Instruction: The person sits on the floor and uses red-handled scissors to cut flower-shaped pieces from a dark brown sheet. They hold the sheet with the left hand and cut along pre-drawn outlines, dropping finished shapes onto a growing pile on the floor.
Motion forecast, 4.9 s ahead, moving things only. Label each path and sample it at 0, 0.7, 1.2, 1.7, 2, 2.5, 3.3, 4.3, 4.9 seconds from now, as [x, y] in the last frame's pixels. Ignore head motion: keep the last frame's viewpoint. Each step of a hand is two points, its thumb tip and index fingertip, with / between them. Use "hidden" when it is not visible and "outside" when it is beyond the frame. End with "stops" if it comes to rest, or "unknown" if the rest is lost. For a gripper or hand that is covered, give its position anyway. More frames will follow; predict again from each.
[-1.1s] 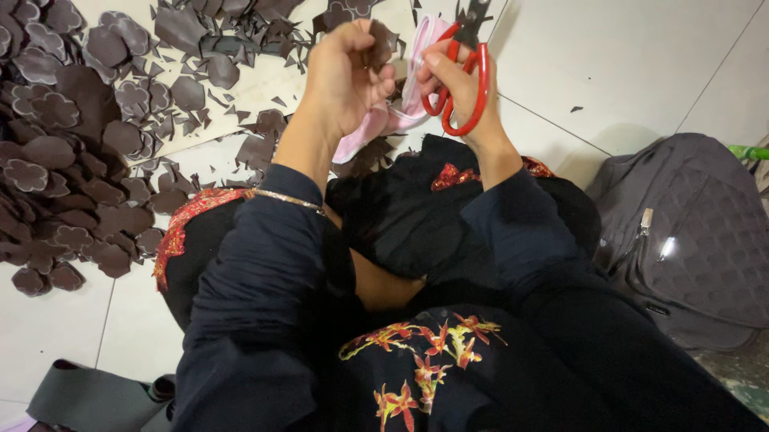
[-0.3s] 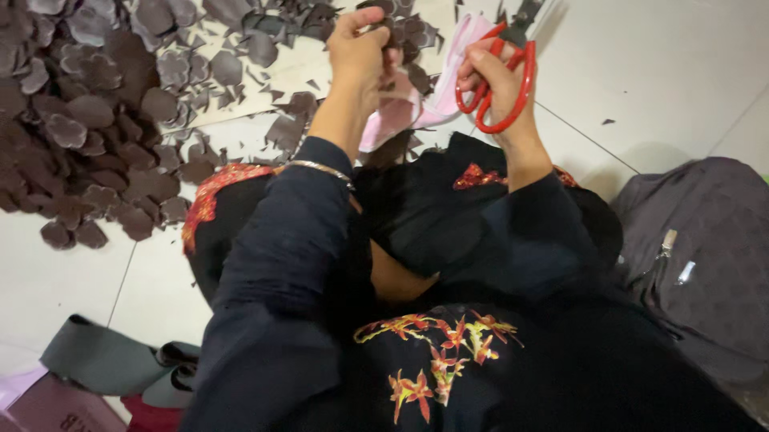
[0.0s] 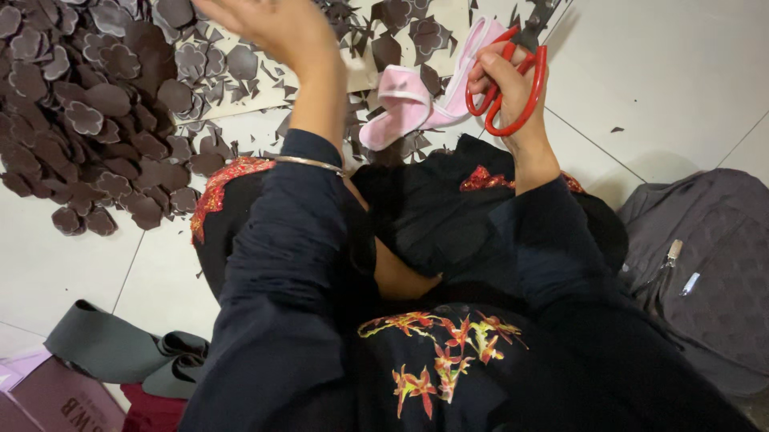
red-handled scissors: [517, 62] [511, 64] [516, 66] [539, 63] [529, 63] [494, 69] [490, 76] [490, 74] [501, 75]
dark brown piece with flower outline: [430, 80] [429, 86] [479, 45] [481, 39] [477, 41] [462, 9] [461, 7] [460, 6] [463, 15]
left hand: outside [414, 93]/[413, 78] [461, 54]/[461, 56] [468, 34]/[463, 1] [478, 43]/[479, 34] [468, 21]/[465, 23] [468, 20]/[461, 23] [467, 16]/[463, 16] [464, 28]/[458, 38]
right hand: [491, 56]/[482, 58] [482, 58]/[477, 62] [481, 63]/[484, 55] [499, 62]/[503, 39] [494, 63]/[491, 62] [483, 82]/[464, 70] [496, 87]/[466, 100] [502, 85]/[479, 110] [499, 82]/[471, 97]

